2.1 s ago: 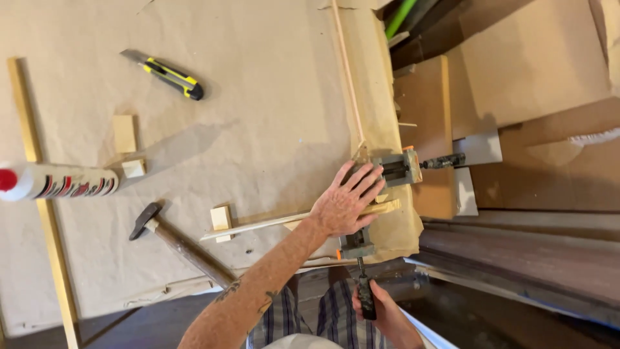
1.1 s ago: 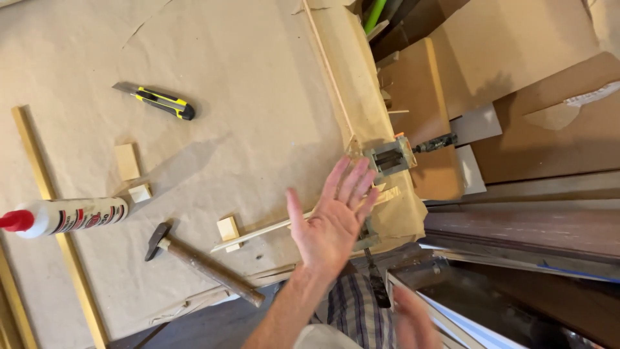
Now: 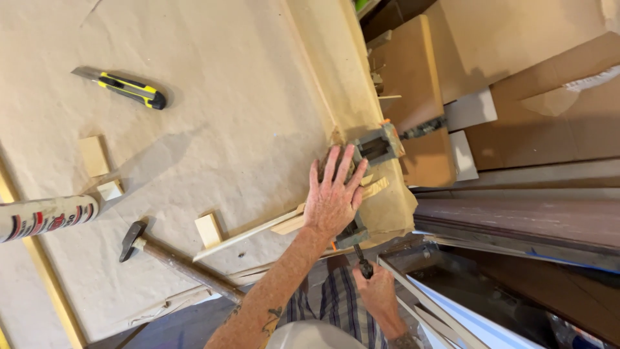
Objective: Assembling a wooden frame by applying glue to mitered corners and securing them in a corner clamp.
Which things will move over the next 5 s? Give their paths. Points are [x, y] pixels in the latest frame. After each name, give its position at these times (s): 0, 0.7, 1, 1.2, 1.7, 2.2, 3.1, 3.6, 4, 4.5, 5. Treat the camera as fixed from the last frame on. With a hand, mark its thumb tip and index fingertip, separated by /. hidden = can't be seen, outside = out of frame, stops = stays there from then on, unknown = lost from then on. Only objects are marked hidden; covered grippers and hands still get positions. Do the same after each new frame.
black clamp screw handle: [366, 270] [369, 287] [365, 281] [365, 281] hidden hidden hidden hidden hidden hidden hidden
short thin frame strip: [276, 221] [275, 222] [266, 225] [266, 225] [288, 212] [291, 211] [291, 212] [294, 213] stops
thick mitered pine piece: [366, 191] [300, 222] [289, 226] [289, 226] [330, 208] [317, 213] stops
left hand: [361, 189]/[365, 161] [366, 191]/[364, 159] [357, 191]/[355, 157] [294, 204]/[292, 190] [280, 215]/[290, 213] [282, 214]/[291, 212] [281, 215]/[291, 212] [286, 214]/[296, 210] [290, 214]/[298, 210] [292, 213]/[299, 209] [295, 212]/[300, 207]
right hand: [353, 271]/[360, 277] [364, 289]/[375, 275] [359, 281]/[378, 254] [341, 241]/[382, 200] [325, 228]/[372, 192] [331, 220]/[355, 197] stops

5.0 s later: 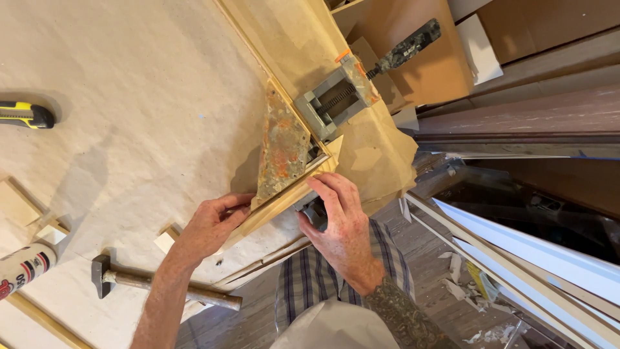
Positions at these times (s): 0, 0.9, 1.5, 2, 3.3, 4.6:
black clamp screw handle: hidden [364, 252] [361, 254] [372, 264] stops
left hand: [253, 208]/[262, 195] [251, 210]/[262, 200] [252, 210]/[262, 197] [252, 211]/[262, 195] [250, 210]/[261, 194] [195, 277]/[165, 224]
right hand: [300, 210]/[309, 179] [349, 249]/[354, 267] [346, 249]/[351, 262] [340, 173]/[348, 158] [337, 147]/[337, 146] [334, 193]/[338, 190]

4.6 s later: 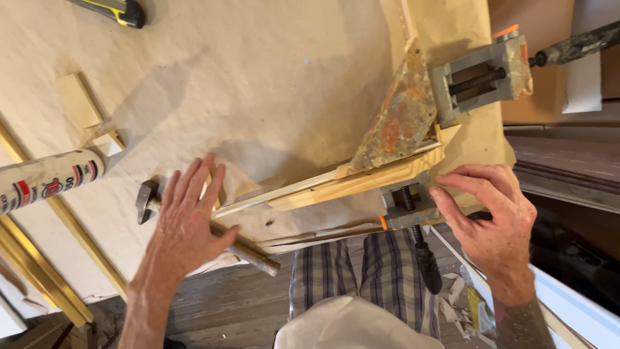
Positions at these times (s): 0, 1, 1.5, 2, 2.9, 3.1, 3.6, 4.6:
short thin frame strip: [320, 179] [325, 178] [323, 177] [322, 179] [323, 177] [324, 177] [342, 166] [341, 164]
thick mitered pine piece: [358, 183] [358, 183] [352, 186] [351, 188] stops
small pale rectangular wood block: [209, 189] [210, 175] stops
left hand: [236, 230]/[223, 167] [283, 191]/[300, 182] [282, 190]/[300, 183] [283, 191]/[301, 184] [283, 189]/[301, 182] stops
right hand: [432, 185]/[440, 182] [419, 172]/[449, 154] [410, 171]/[448, 152] [411, 171]/[448, 152] [399, 175]/[428, 161] [402, 175]/[433, 153] [400, 172]/[434, 148] [401, 171]/[435, 148]

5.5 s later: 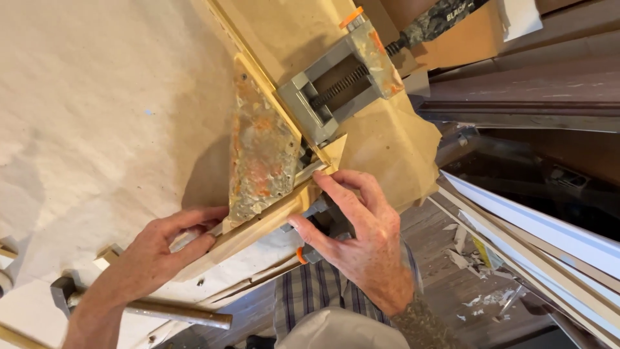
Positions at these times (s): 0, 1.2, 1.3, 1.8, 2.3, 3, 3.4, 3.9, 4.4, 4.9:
right hand: [293, 217]/[320, 176] [293, 217]/[318, 176] [294, 218]/[318, 175] [295, 218]/[320, 174] [313, 203]/[335, 154] [367, 202]/[373, 192] [331, 172]/[358, 160] [353, 169]/[369, 152] [373, 301]/[383, 261] [371, 296]/[377, 267]

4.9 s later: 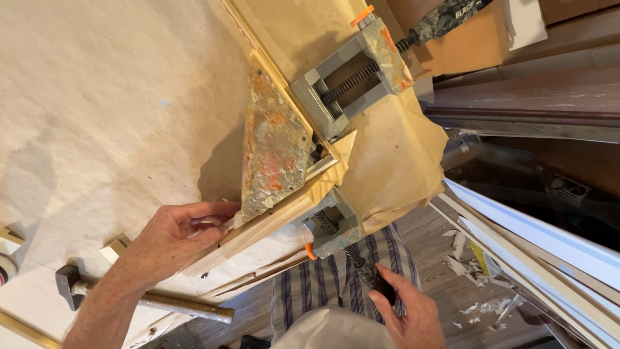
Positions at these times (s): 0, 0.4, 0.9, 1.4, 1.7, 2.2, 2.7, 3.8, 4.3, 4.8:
black clamp screw handle: [378, 283] [378, 286] [376, 287] [378, 288] [377, 287] [374, 279] [371, 275] [378, 272] stops
short thin frame strip: [231, 222] [230, 223] [231, 223] [228, 223] [228, 226] [229, 223] [229, 222] [184, 255] [221, 228] [216, 231]
left hand: [224, 231]/[240, 209] [224, 231]/[239, 209] [223, 232]/[239, 210] [222, 232]/[237, 211] [222, 234]/[235, 211] [223, 231]/[237, 210] [223, 231]/[238, 210] [297, 196]/[302, 165] [355, 211]/[333, 155] [363, 205]/[338, 150]
right hand: [373, 295]/[379, 268] [380, 287]/[369, 268] [383, 281]/[368, 274] [382, 276]/[361, 298] [382, 273]/[353, 278] [347, 275]/[354, 270] [343, 274]/[352, 259] [340, 274]/[342, 272] [340, 273]/[339, 265] [338, 272]/[346, 273]

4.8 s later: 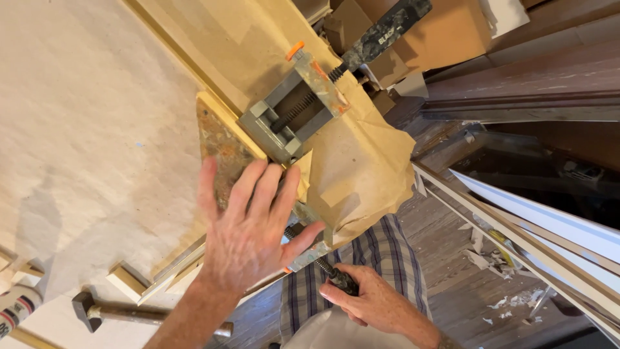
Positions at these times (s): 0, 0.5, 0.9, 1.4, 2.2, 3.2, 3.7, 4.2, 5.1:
black clamp screw handle: [345, 283] [345, 283] [346, 284] [341, 283] [348, 294] [361, 278] [338, 281] [337, 341] hidden
black clamp screw handle: [387, 31] [387, 31] [387, 31] [387, 31] [387, 31] [386, 37] [385, 29] [350, 143] hidden
short thin frame strip: [189, 258] [180, 277] stops
tiny dark metal nail: [202, 294] [202, 294] [202, 294] [202, 294] [202, 294] [202, 294] [202, 294] [217, 344] outside
left hand: [325, 222]/[293, 174] [309, 170]/[287, 145] [235, 184]/[229, 187] [251, 124]/[213, 76] [263, 125]/[211, 77] [371, 245]/[377, 288] [344, 264]/[347, 259] [210, 299]/[204, 298] outside
right hand: [319, 285]/[330, 284] [321, 286]/[330, 261] [321, 286]/[330, 274] [313, 279]/[347, 298] [317, 298]/[339, 296] [401, 65]/[412, 34] [391, 67]/[420, 39] [340, 228]/[320, 207] outside

